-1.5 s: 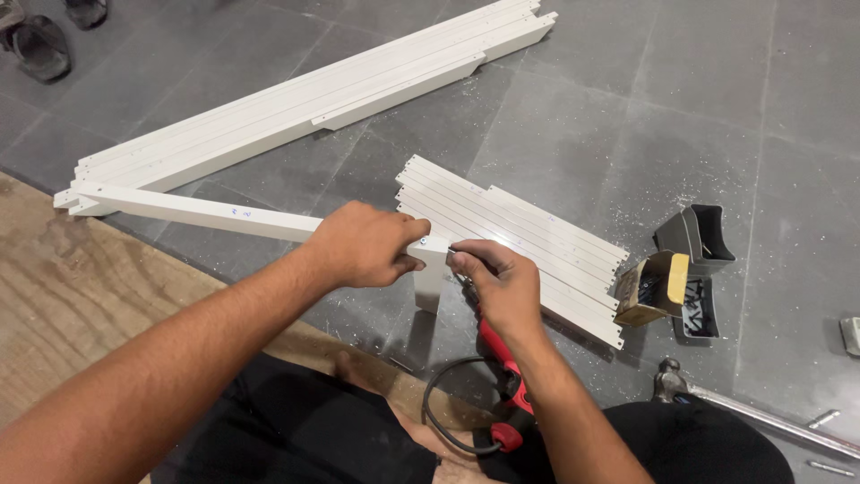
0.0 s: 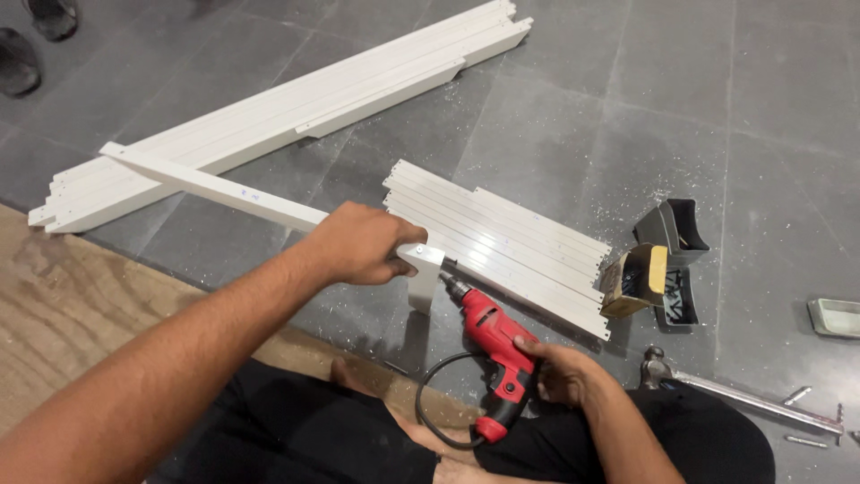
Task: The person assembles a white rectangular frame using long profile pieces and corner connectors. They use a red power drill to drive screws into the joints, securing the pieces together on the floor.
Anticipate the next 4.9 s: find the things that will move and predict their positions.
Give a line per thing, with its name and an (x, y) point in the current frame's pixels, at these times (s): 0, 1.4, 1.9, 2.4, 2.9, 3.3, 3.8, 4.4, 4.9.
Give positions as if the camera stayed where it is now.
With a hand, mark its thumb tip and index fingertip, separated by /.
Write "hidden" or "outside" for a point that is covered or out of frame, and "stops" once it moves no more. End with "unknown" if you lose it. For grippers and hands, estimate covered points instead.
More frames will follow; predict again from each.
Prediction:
red power drill: (500, 343) (602, 329) (599, 327) (605, 331) (601, 331) (601, 330) (617, 331) (615, 329) (570, 283)
white L-shaped frame section: (269, 206) (287, 200) (289, 200) (293, 209) (291, 208) (294, 206) (287, 215) (252, 229) (194, 37)
left hand: (411, 274)/(417, 244) (414, 267)/(405, 239) (415, 271)/(404, 243) (420, 278)/(416, 247) (422, 278)/(418, 248) (427, 277)/(423, 248) (443, 270)/(438, 243) (431, 279)/(427, 257) (268, 111)/(157, 17)
right hand: (514, 337)/(517, 361) (649, 361)/(599, 317) (648, 353)/(601, 314) (654, 356)/(608, 314) (653, 361)/(609, 307) (651, 362)/(607, 312) (664, 365)/(624, 317) (650, 359)/(618, 328) (602, 325)/(569, 282)

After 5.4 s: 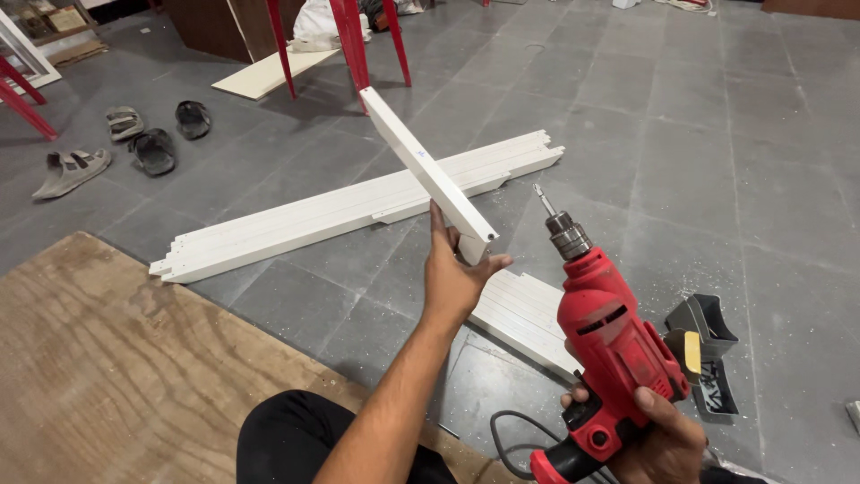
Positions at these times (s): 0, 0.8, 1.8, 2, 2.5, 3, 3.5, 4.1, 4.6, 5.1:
red power drill: (613, 343) (595, 390) (528, 415) (525, 419) (522, 418) (519, 415) (524, 415) (549, 414) stops
white L-shaped frame section: (457, 208) (471, 217) (476, 243) (478, 243) (481, 235) (487, 237) (487, 235) (386, 284) (387, 362) (449, 349)
left hand: (508, 261)/(436, 202) (466, 179)/(473, 182) (476, 207)/(478, 220) (474, 202)/(480, 217) (477, 194)/(485, 216) (484, 196)/(493, 226) (482, 198)/(491, 230) (367, 242)/(379, 239) (243, 357)/(292, 330) (330, 369)/(357, 340)
right hand: (641, 391)/(608, 338) (592, 443)/(620, 370) (532, 426)/(542, 389) (514, 422)/(521, 391) (496, 410)/(499, 387) (500, 408)/(499, 389) (508, 411)/(505, 394) (565, 412)/(552, 413) (606, 361)/(567, 348) (557, 323)/(556, 327)

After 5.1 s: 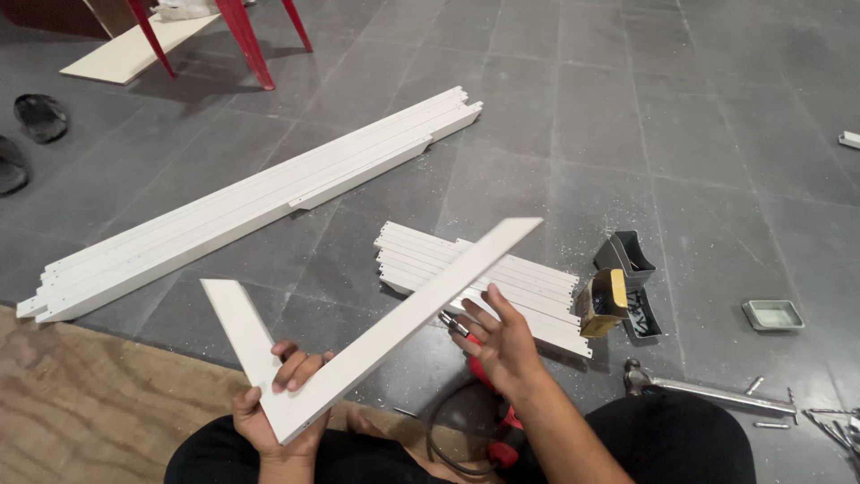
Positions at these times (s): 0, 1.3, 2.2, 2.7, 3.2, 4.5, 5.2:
white L-shaped frame section: (383, 339) (405, 286) (410, 297) (394, 311) (384, 316) (403, 305) (407, 304)
short white profile piece: (524, 263) (524, 263) (506, 181) (266, 200) (290, 174) (308, 166) (310, 160)
left hand: (253, 392)/(279, 352) (389, 253)/(379, 250) (380, 250)/(399, 245) (338, 205)/(378, 205) (339, 204)/(363, 210) (345, 182)/(364, 186) (348, 175)/(369, 176)
right hand: (488, 289)/(489, 291) (547, 259)/(547, 247) (532, 228)/(540, 220) (361, 216)/(369, 191) (370, 283)/(385, 237) (392, 250)/(391, 217) (397, 247)/(396, 212)

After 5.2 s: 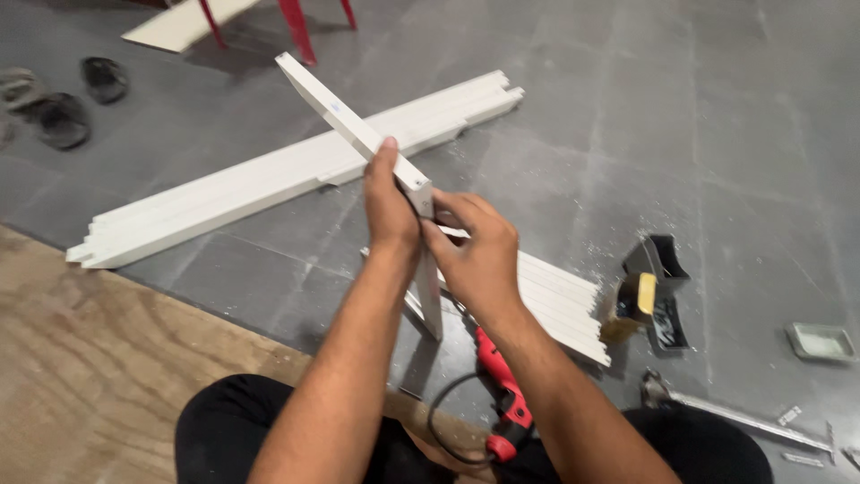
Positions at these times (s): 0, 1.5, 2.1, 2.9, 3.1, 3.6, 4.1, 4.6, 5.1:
white L-shaped frame section: (429, 280) (441, 256) (441, 258) (438, 264) stops
short white profile piece: (349, 124) (355, 115) (359, 122) (363, 125) (363, 116) (372, 117) stops
metal screw: hidden hidden hidden (488, 244) (469, 233) (462, 218) (460, 215) (449, 205) (447, 204)
left hand: (385, 144)/(406, 148) (390, 133)/(405, 163) (392, 138)/(410, 154) (403, 139)/(428, 151) (399, 136)/(423, 154) (405, 135)/(427, 138) (404, 133)/(424, 154) (405, 135)/(432, 143) (404, 135)/(423, 152)
right hand: (425, 221)/(428, 186) (629, 306)/(625, 297) (632, 306)/(626, 296) (509, 259)/(508, 249) (490, 256)/(489, 241) (483, 247)/(485, 230) (479, 241)/(483, 225) (455, 220)/(457, 203) (451, 212)/(457, 203)

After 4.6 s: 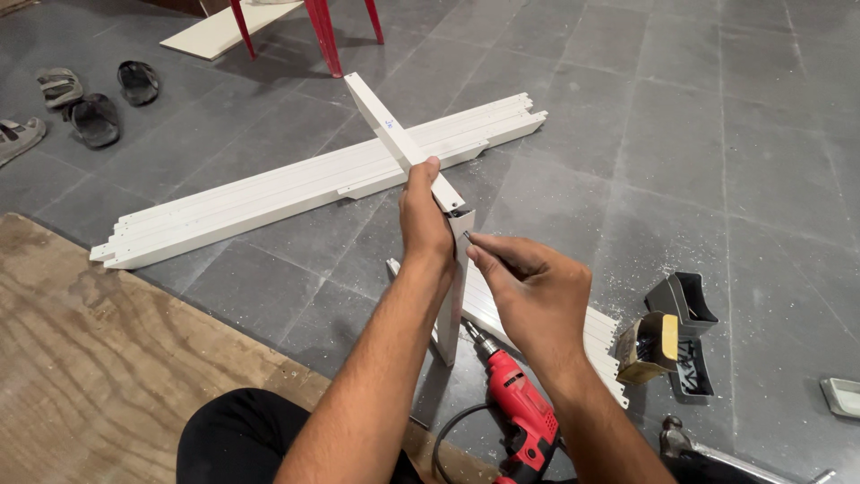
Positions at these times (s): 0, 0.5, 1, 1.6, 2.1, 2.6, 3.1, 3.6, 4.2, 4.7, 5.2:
red power drill: (520, 403) (520, 403) (520, 403) (518, 385) (614, 377) (591, 420) (593, 420) (579, 417) (577, 416) (567, 407) (571, 403)
short white profile piece: (399, 140) (396, 137) (385, 135) (402, 133) (406, 128) (395, 127) (406, 128) (403, 126) (406, 123) stops
right hand: (474, 253)/(478, 235) (472, 245)/(479, 236) (537, 315)/(556, 310) (527, 400)/(518, 401) (635, 444)/(583, 378) (630, 432)/(615, 395) (626, 425)/(601, 396) (622, 477)/(628, 406) (617, 482)/(619, 403) (609, 472)/(614, 390) (589, 478)/(614, 377)

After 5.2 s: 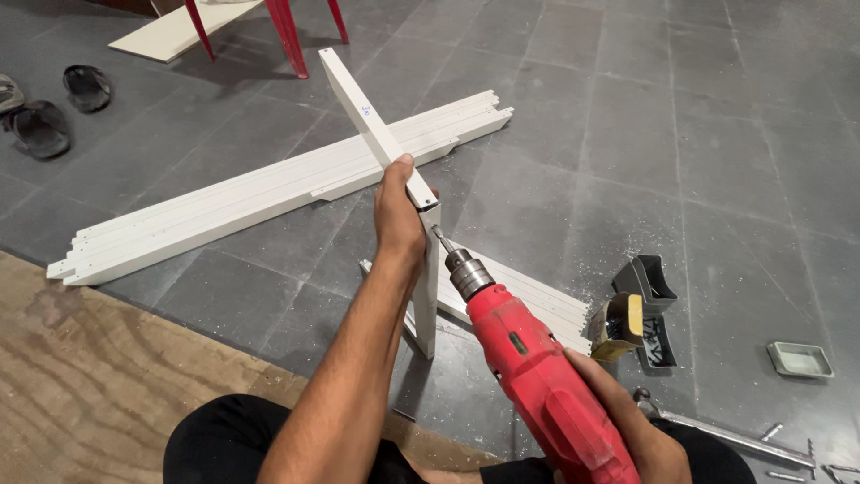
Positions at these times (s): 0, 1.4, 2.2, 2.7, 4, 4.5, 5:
red power drill: (540, 376) (538, 381) (511, 398) (528, 440) stops
white L-shaped frame section: (426, 293) (422, 298) (374, 254) (349, 280) (301, 290) (321, 287) (308, 286)
short white profile piece: (375, 124) (372, 129) (484, 199) (437, 303) (447, 336) (457, 330) (456, 330)
left hand: (402, 158)/(424, 176) (398, 161)/(420, 178) (448, 222)/(435, 238) (456, 277)/(419, 311) (436, 319)/(426, 294) stops
right hand: (562, 445)/(579, 350) (570, 459)/(570, 342) (527, 401)/(510, 394) (437, 331)/(444, 304) (446, 346)/(449, 317) (685, 323)/(681, 315) (649, 348)/(650, 338)

